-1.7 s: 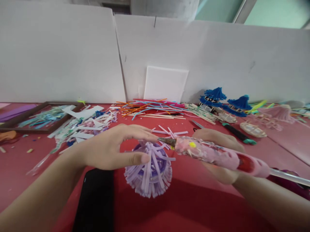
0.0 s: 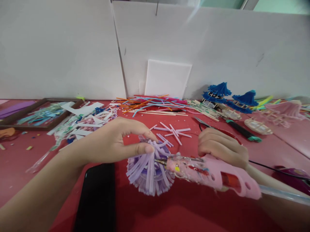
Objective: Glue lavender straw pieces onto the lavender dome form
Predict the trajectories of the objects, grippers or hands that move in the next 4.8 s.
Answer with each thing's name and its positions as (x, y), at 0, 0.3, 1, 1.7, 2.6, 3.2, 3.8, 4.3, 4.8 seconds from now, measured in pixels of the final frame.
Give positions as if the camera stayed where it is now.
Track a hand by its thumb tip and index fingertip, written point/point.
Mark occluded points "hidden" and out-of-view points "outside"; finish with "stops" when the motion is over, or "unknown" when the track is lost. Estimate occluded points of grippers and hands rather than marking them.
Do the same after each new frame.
pink hot glue gun: (213, 174) (213, 177) (216, 179) (217, 175) (212, 167) (216, 164) (221, 157) (219, 166) (219, 166)
left hand: (152, 150)/(156, 143) (152, 149)/(156, 143) (152, 151)/(156, 144) (152, 151)/(156, 144) (152, 150)/(155, 144) (152, 149)/(155, 143) (153, 145)/(157, 141) (143, 120)/(143, 131) (155, 128)/(154, 125)
right hand: (204, 154)/(203, 161) (202, 154)/(202, 161) (207, 158)/(197, 159) (204, 156)/(205, 162) (200, 153)/(196, 158) (233, 173)/(207, 159) (223, 151)/(213, 144) (198, 134)/(192, 136) (185, 123)/(183, 126)

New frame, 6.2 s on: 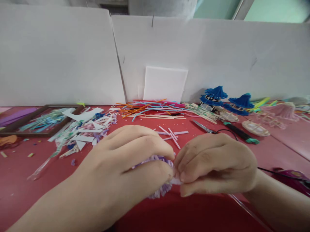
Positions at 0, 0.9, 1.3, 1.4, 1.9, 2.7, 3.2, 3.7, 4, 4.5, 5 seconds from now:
lavender fringed dome form: (156, 175) (156, 175) (151, 171) (152, 171) (153, 172) (154, 172) (154, 172) (154, 173) (155, 172) (153, 170) (154, 170)
lavender straw piece: (175, 181) (173, 176) (164, 166) (162, 166) (161, 168) (161, 167) (162, 167) (162, 169) (162, 168) hidden hidden
left hand: (167, 166)/(166, 179) (147, 148)/(149, 161) (141, 141)/(143, 125) (144, 148)/(145, 130) (151, 155)/(154, 140) (153, 156)/(155, 139) (154, 157)/(156, 139) (159, 154)/(160, 144) (157, 151)/(159, 144) (157, 155)/(160, 143) (148, 152)/(156, 136)
right hand: (182, 198)/(185, 191) (190, 184)/(183, 185) (181, 181)/(175, 184) (178, 183)/(171, 185) (172, 184)/(165, 183) (172, 181)/(163, 185) (171, 181)/(166, 182) (168, 183)/(164, 184) (169, 183)/(165, 186) (167, 185)/(163, 188) (182, 211)/(167, 181)

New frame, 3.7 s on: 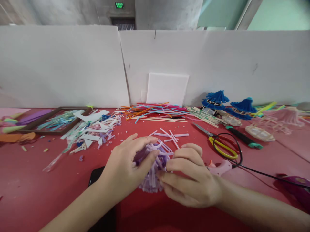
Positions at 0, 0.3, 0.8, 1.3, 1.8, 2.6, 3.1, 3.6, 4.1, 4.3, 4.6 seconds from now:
lavender straw piece: hidden hidden hidden hidden hidden (180, 134) (177, 142) (190, 147) (188, 162) (180, 158) (182, 167)
left hand: (157, 150)/(158, 143) (155, 148)/(158, 142) (154, 151)/(158, 141) (147, 148)/(154, 134) (127, 131)/(131, 139) (125, 132)/(128, 134) (186, 149)/(178, 134) (172, 141)/(181, 148) (164, 145)/(174, 157) (160, 142)/(167, 155) (162, 146)/(169, 159)
right hand: (164, 177)/(160, 177) (165, 177)/(161, 179) (163, 178)/(159, 181) (173, 196)/(162, 174) (185, 132)/(181, 133) (182, 135)/(181, 133) (182, 141)/(179, 145) (183, 150)/(183, 152) (183, 164)/(182, 163) (190, 165)/(177, 159) (189, 179)/(192, 173)

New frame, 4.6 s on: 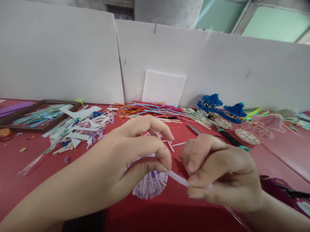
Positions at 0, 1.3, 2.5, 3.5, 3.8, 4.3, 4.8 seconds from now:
pink hot glue gun: (219, 170) (219, 170) (219, 170) (219, 170) (219, 170) (202, 174) (208, 183)
lavender fringed dome form: (151, 178) (149, 173) (148, 172) (145, 170) stops
lavender straw piece: (180, 180) (155, 171) (156, 168) (165, 166) (160, 160) (106, 126) (117, 133)
left hand: (158, 154)/(166, 170) (152, 155)/(152, 139) (146, 152)/(151, 139) (160, 144)/(156, 136) (147, 139)/(144, 132) (99, 136)/(102, 126) (102, 141)/(105, 134)
right hand: (187, 194)/(192, 188) (159, 190)/(162, 193) unknown

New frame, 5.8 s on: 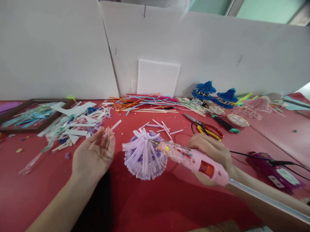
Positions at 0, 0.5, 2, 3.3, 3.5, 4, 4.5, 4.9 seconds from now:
pink hot glue gun: (194, 161) (195, 163) hidden (217, 158) stops
lavender straw piece: (114, 126) (115, 126) (166, 150) (153, 150) stops
left hand: (102, 137)/(101, 129) (100, 138)/(101, 130) (158, 136)/(151, 130) (145, 143)/(144, 128) (144, 142)/(144, 131) (149, 143)/(146, 132) (150, 142)/(146, 133) (150, 145)/(146, 134)
right hand: (191, 156)/(190, 157) (191, 160)/(192, 160) (179, 167)/(171, 166) (166, 163)/(163, 170) (166, 166)/(160, 170) (164, 166)/(160, 173) (163, 167)/(159, 173) (163, 166)/(165, 177)

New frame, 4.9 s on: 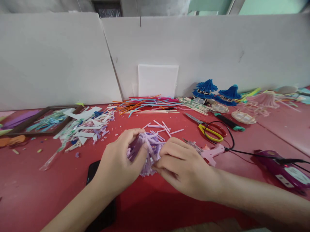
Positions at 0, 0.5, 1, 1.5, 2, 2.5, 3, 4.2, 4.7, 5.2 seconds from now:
pink hot glue gun: (209, 154) (209, 154) (209, 154) (209, 154) (209, 154) (209, 154) (209, 154) (203, 121) (195, 139) (191, 153)
left hand: (146, 143)/(144, 133) (146, 142)/(143, 134) (145, 144)/(142, 135) (145, 145)/(141, 134) (146, 145)/(142, 135) (146, 143)/(142, 133) (153, 179)/(135, 138) (133, 157)/(131, 139) (142, 168)/(142, 150) (140, 163)/(136, 147)
right hand: (157, 162)/(160, 172) (159, 159)/(154, 166) (157, 160)/(154, 165) (153, 169)/(153, 165) (158, 164)/(154, 165) (156, 163)/(154, 163) (191, 124)/(188, 130) (199, 127)/(202, 132) (180, 139)/(177, 137) (179, 148)/(177, 144)

